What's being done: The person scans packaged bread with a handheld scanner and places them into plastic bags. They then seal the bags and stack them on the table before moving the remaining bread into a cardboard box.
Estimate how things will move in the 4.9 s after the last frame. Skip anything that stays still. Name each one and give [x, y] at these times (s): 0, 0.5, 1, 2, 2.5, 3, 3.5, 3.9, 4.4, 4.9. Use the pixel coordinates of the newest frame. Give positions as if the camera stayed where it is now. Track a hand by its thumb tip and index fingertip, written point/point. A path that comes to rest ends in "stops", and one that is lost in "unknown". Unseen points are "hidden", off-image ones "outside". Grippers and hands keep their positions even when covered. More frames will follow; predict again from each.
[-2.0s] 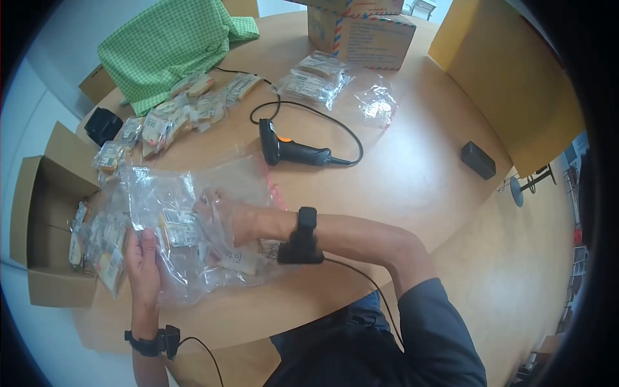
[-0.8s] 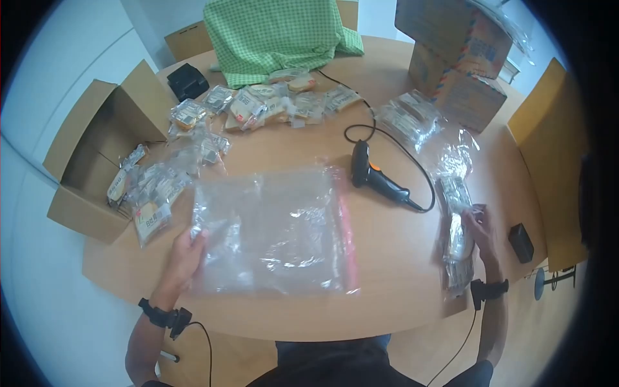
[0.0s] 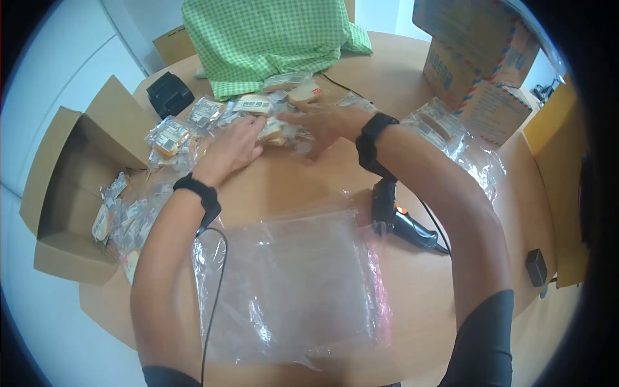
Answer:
bunch of wrapped bread slices: [271, 128] [397, 82] [476, 223] [462, 244] stops
wrapped bread slice: [315, 128] [315, 128] [315, 128] [309, 120] [315, 105] [491, 204] hidden hidden hidden hidden
wrapped bread slice: [356, 104] [356, 104] [356, 104] [356, 104] [334, 106] [498, 200] hidden hidden hidden hidden
bunch of wrapped bread slices: hidden hidden [266, 97] [266, 97] [266, 97] [266, 97] [266, 97] [273, 100] [498, 173] [512, 213]
bunch of wrapped bread slices: [206, 113] [206, 113] [206, 113] [206, 113] [206, 113] [206, 113] [206, 113] [195, 119] [221, 102] [472, 219]
left hand: [259, 151]/[263, 119] [355, 100]/[395, 59] [475, 265]/[503, 225] [355, 127]/[341, 104] [313, 91]/[324, 86] [474, 224]/[482, 203] [213, 154]/[180, 117] [223, 126]/[209, 107] [207, 106]/[209, 100] [462, 217]/[483, 198]
right hand: [311, 161]/[283, 112] [470, 103]/[452, 64] [505, 268]/[512, 230] [455, 153]/[456, 142] [492, 299]/[519, 252] [505, 275]/[509, 257] [278, 123]/[266, 82] [278, 110]/[276, 100] [534, 189]/[529, 169] [483, 140]/[477, 134]

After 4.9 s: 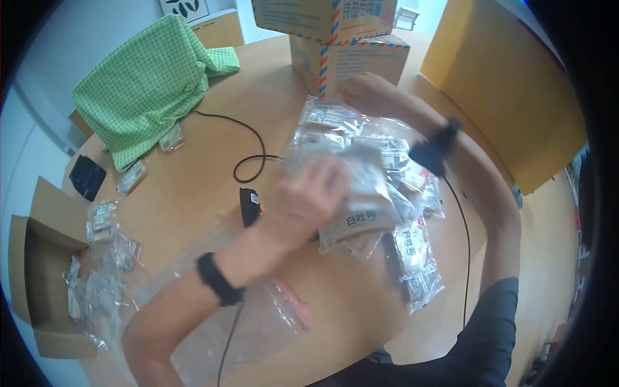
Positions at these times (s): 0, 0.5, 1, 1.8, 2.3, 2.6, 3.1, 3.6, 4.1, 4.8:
clear plastic bag: [343, 126] [322, 124] [364, 100] [148, 75] [194, 176] [201, 260] stops
wrapped bread slice: [171, 138] [171, 138] [171, 138] [171, 138] [171, 138] [171, 145] [171, 156] [137, 187] [127, 186] [87, 137]
wrapped bread slice: [132, 177] [132, 177] [132, 177] [132, 177] [132, 177] [132, 177] [132, 177] [132, 183] [132, 190] [88, 147]
bunch of wrapped bread slices: [102, 220] [102, 220] [102, 220] [102, 220] [103, 221] [119, 214] [127, 211] [115, 208] [115, 208] [78, 138]
left hand: [325, 190]/[339, 162] [366, 250]/[388, 191] [373, 240]/[391, 185] [241, 284]/[236, 255] [130, 243]/[111, 212] [116, 215]/[98, 205] [121, 221]/[105, 210] [112, 215]/[108, 205] [109, 208]/[108, 202] [53, 162]/[59, 141]
right hand: [341, 103]/[336, 99] [302, 103]/[300, 98] [395, 61]/[403, 60] outside [240, 158]/[253, 153] [153, 152]/[164, 142] [152, 164]/[170, 144] [134, 175]/[131, 176] [115, 188]/[124, 183] [87, 138]/[86, 109]

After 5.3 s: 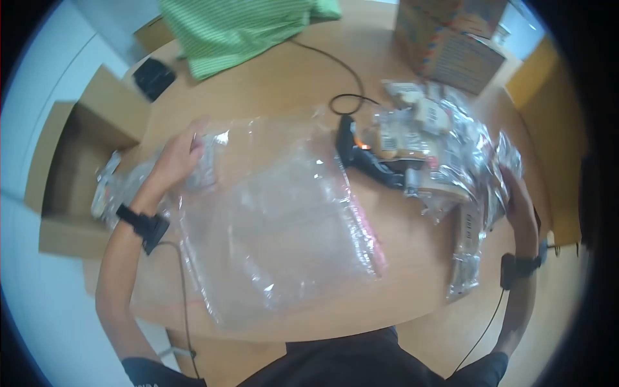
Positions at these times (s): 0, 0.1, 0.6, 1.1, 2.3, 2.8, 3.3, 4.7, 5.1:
clear plastic bag with red strip: [285, 242] [285, 242] [285, 242] [285, 242] [285, 242] [285, 242] [283, 232] [279, 73] [279, 73]
clear plastic bag: [261, 174] [241, 145] [162, 184] [123, 218] [108, 258] [291, 206] [276, 226] [276, 68] [276, 68]
clear plastic bag: [145, 189] [145, 189] [145, 189] [145, 189] [145, 189] [145, 189] [145, 189] [174, 206] [358, 204]
left hand: [200, 152]/[204, 120] [176, 133]/[170, 105] [93, 202]/[99, 200] [74, 236]/[81, 230] [70, 290]/[71, 277] [257, 301]/[266, 292] [216, 265]/[212, 258] [134, 221]/[142, 218] [182, 134]/[204, 153]
right hand: [507, 172]/[500, 164] [498, 186]/[496, 173] [495, 181]/[503, 162] [424, 207]/[415, 173] [339, 276]/[287, 215] [435, 137]/[381, 180] [370, 213]/[373, 203] [207, 192]/[215, 194] [480, 214]/[466, 206]

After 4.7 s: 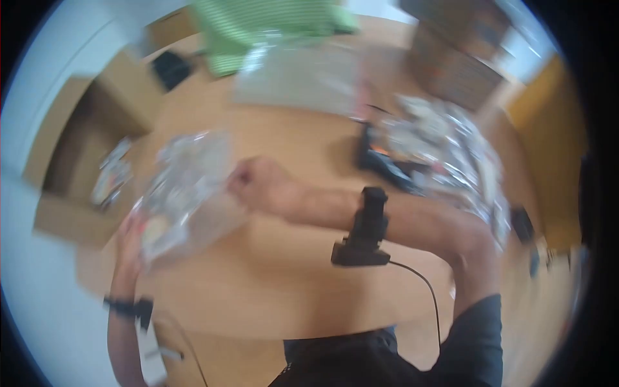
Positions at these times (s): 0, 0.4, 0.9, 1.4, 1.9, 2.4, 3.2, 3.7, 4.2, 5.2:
clear plastic bag: [186, 198] [392, 198] [479, 130] [374, 87] [294, 73] stops
bunch of wrapped bread slices: [218, 164] [218, 164] [218, 164] [218, 164] [218, 164] [178, 165] [304, 233] [494, 180] [486, 161] hidden
bunch of wrapped bread slices: [112, 174] [112, 174] [112, 174] [112, 174] [112, 174] [107, 173] [228, 205] [229, 205] [245, 199] [251, 186]
left hand: [137, 212]/[145, 210] [257, 110]/[268, 134] [535, 93]/[516, 77] unknown
right hand: [229, 184]/[234, 188] [483, 208]/[471, 203] [493, 192]/[494, 185] unknown

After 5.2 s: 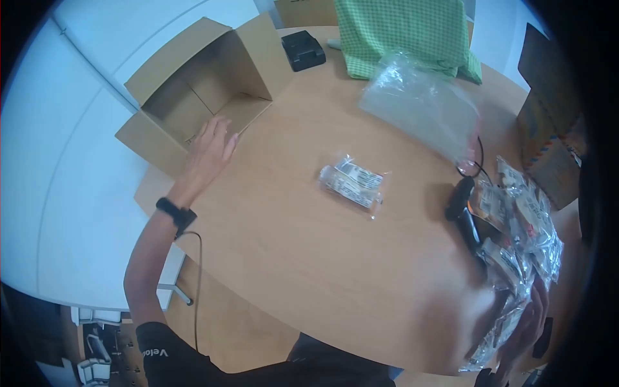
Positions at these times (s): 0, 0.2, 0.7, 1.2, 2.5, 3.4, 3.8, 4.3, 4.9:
bunch of wrapped bread slices: [353, 184] [353, 184] [364, 198] [543, 297] [514, 320] stops
wrapped bread slice: [215, 126] [214, 125] [345, 167] [537, 287] hidden hidden hidden hidden hidden
left hand: [237, 136]/[227, 120] [236, 123]/[218, 120] [340, 187]/[340, 149] [525, 297]/[550, 268] unknown
right hand: [531, 305]/[535, 288] [499, 302]/[499, 287] [370, 198]/[378, 180] [552, 310]/[558, 297] unknown

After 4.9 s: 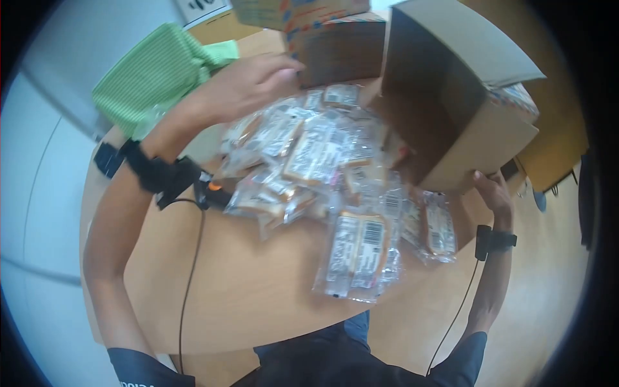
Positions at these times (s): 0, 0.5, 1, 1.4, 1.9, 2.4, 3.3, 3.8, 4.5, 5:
black handheld barcode scanner: [213, 193] [214, 209] [175, 256] [149, 273] [151, 277] [109, 315] outside [517, 43] [553, 92] [469, 81]
open brown cardboard box: [450, 102] [439, 127] stops
bunch of wrapped bread slices: [358, 250] [358, 250] [358, 250] [305, 204] [278, 207] [278, 207] hidden hidden hidden hidden
left hand: [294, 91]/[295, 82] [204, 222]/[209, 197] [163, 269]/[176, 246] [140, 289]/[153, 262] [139, 298]/[159, 267] [68, 267]/[70, 209] [244, 224]/[229, 181] [249, 118]/[241, 104] [384, 113]/[375, 87] [368, 153]/[368, 129]
right hand: [476, 172]/[472, 159] [474, 196]/[479, 188] [421, 245]/[442, 225] [328, 203]/[336, 164] [287, 267]/[275, 226] [161, 330]/[153, 306] outside unknown

